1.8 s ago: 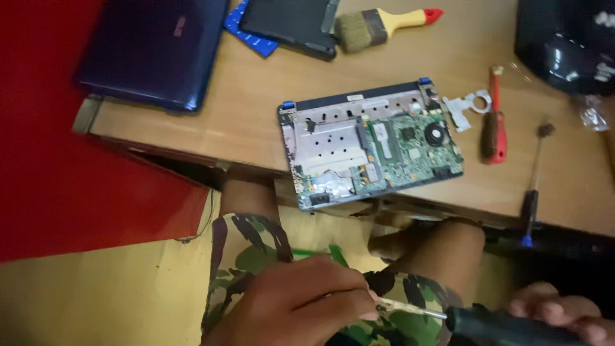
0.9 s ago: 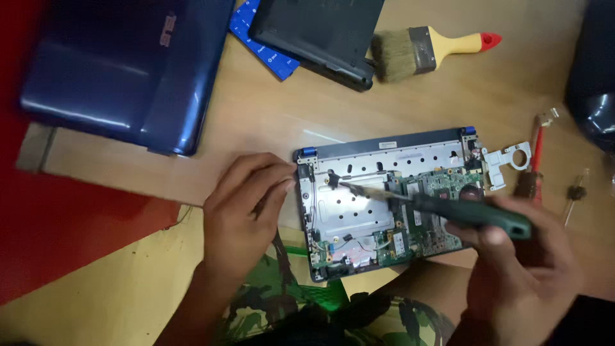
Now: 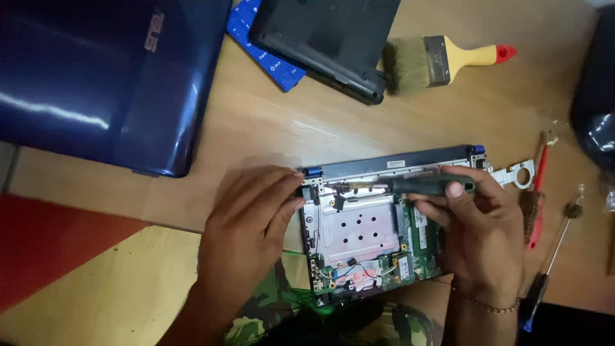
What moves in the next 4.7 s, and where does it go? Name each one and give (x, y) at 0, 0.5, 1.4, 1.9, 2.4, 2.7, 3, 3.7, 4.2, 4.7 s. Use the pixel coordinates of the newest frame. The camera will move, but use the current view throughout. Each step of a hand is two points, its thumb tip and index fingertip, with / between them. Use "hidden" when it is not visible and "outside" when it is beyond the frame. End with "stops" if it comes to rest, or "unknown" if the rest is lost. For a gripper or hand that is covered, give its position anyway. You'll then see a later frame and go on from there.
green-handled screwdriver: (404, 185) (406, 189) (405, 199) (415, 210) (436, 227) (440, 255) (449, 265) (393, 253) (415, 276) (408, 269)
left hand: (302, 205)/(299, 182) (301, 202)/(301, 181) (302, 203)/(301, 185) (302, 207)/(302, 188) (304, 217)/(308, 192) (300, 216)/(320, 195) (284, 212)/(329, 183) (327, 202)/(317, 180) (312, 197)/(302, 193) (312, 195)/(307, 175)
right hand: (451, 189)/(444, 175) (452, 197)/(446, 181) (432, 229)/(447, 207) (431, 236)/(458, 205) (467, 253)/(492, 233) (477, 284)/(496, 265) (488, 295)/(503, 278) (409, 280)/(426, 272) (431, 306)/(443, 300) (423, 300)/(437, 292)

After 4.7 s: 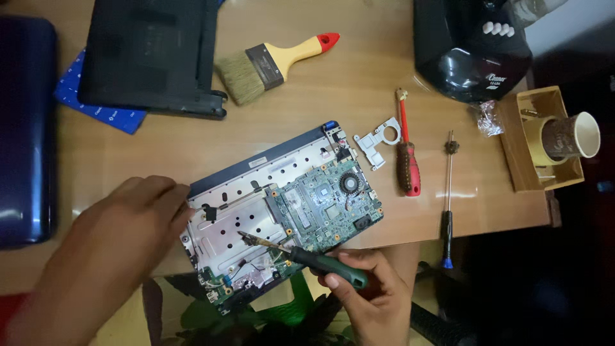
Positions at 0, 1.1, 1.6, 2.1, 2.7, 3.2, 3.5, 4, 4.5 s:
green-handled screwdriver: (307, 258) (480, 279) (481, 312) (466, 299) (471, 284) (488, 314) (457, 299) (454, 259) (442, 265)
left hand: (187, 223)/(181, 206) (185, 212)/(184, 191) (179, 241)/(170, 236) (190, 225)/(195, 223) (170, 223)/(181, 205) outside (236, 341)/(241, 316) (232, 325)/(244, 319) (233, 317)/(244, 316)
right hand: (326, 281)/(339, 268) (541, 292)/(509, 270) (538, 309)/(500, 296) (514, 295)/(483, 281) (503, 277)/(487, 263) (530, 310)/(498, 292) (487, 299)/(474, 285) (510, 263)/(487, 243) (478, 261)/(444, 264)

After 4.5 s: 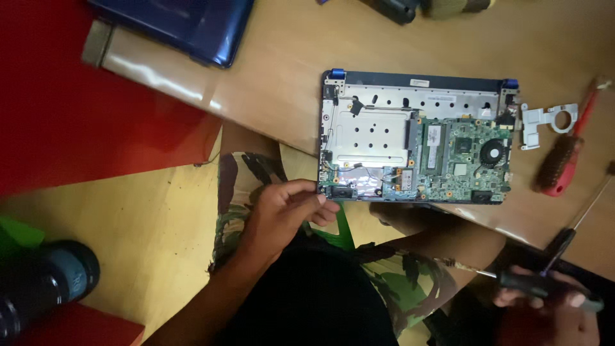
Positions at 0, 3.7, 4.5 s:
green-handled screwdriver: (519, 282) outside outside
left hand: (326, 201)/(333, 207) (243, 116)/(243, 134) (231, 127)/(228, 133)
right hand: (575, 298)/(519, 283) outside outside

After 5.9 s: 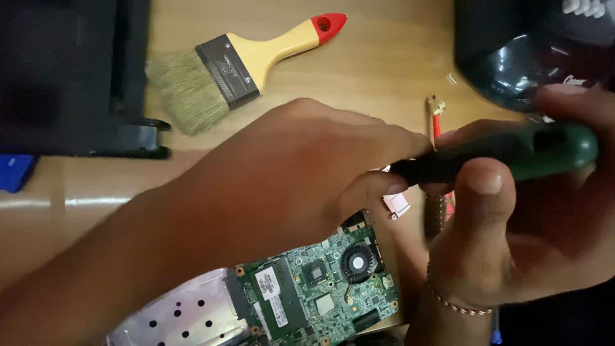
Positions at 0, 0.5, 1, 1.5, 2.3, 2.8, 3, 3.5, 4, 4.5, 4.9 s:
green-handled screwdriver: (461, 163) (466, 163) (468, 160) (462, 172) (417, 171) (438, 171) (435, 173) (477, 185) (520, 201) (466, 166) (420, 177)
left hand: (400, 193)/(428, 177) (364, 188)/(363, 191) (356, 192)/(371, 193) (372, 196)/(416, 190) (396, 209)/(435, 138) (424, 229)/(423, 165) (394, 206)/(401, 188) (330, 196)/(314, 186) (362, 187)/(362, 187) (436, 207)/(457, 137) (420, 229)/(437, 176)
right hand: (486, 157)/(545, 96) (490, 162)/(549, 103) (484, 177)/(538, 112) (466, 203)/(475, 126) (467, 208)/(456, 119) (491, 220)/(457, 113) (516, 204)/(454, 91) (445, 223)/(447, 105) outside/(449, 134) (501, 199)/(586, 71) (427, 213)/(442, 100)

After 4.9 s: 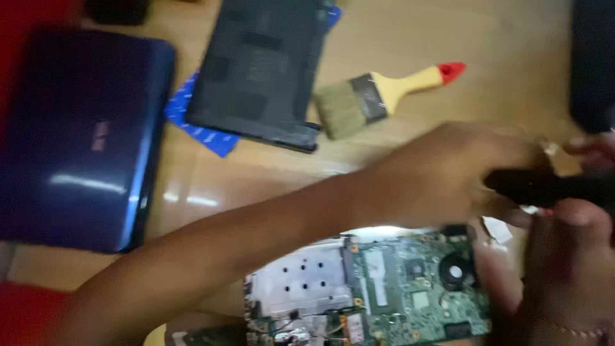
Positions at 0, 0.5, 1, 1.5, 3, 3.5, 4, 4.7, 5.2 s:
green-handled screwdriver: (538, 187) (570, 204) (590, 197) outside (585, 181) (585, 175) (578, 173) (587, 187) (572, 174)
left hand: (534, 230)/(553, 193) (528, 235)/(528, 208) (533, 242)/(516, 197) (494, 176)/(522, 161) (498, 195)/(533, 188) (507, 206)/(508, 193) (485, 198)/(529, 183) (484, 203)/(505, 191) (489, 205)/(501, 191)
right hand: (547, 210)/(563, 132) (577, 229)/(585, 172) (590, 237)/(597, 153) outside outside (596, 199)/outside (598, 203)/outside (545, 199)/outside (534, 196)/outside

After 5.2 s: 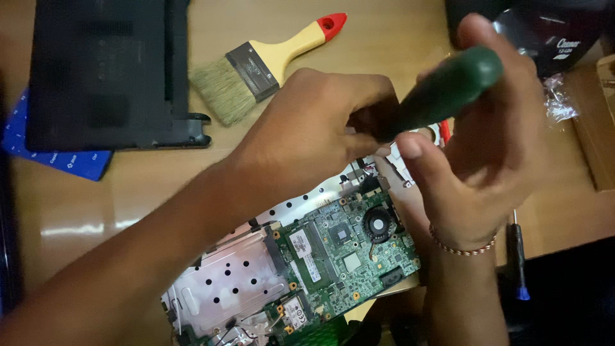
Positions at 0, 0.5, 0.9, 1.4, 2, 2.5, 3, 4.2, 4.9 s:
green-handled screwdriver: (428, 104) (497, 97) (510, 99) (523, 109) (519, 107) (522, 105) (520, 110) (477, 104) (450, 84)
left hand: (382, 152)/(387, 136) (367, 112)/(382, 94) (355, 156)/(356, 160) (346, 126)/(347, 132) (371, 111)/(373, 114) (347, 149)/(412, 139) (367, 158)/(416, 152) (344, 124)/(366, 116) (420, 142)/(429, 130)
right hand: (401, 135)/(474, 35) (520, 95)/(588, 20) (580, 93)/outside (585, 127)/outside (607, 111)/(595, 70) outside/(582, 80) (608, 99)/(578, 84) (486, 104)/(520, 60) (456, 110)/(423, 49)

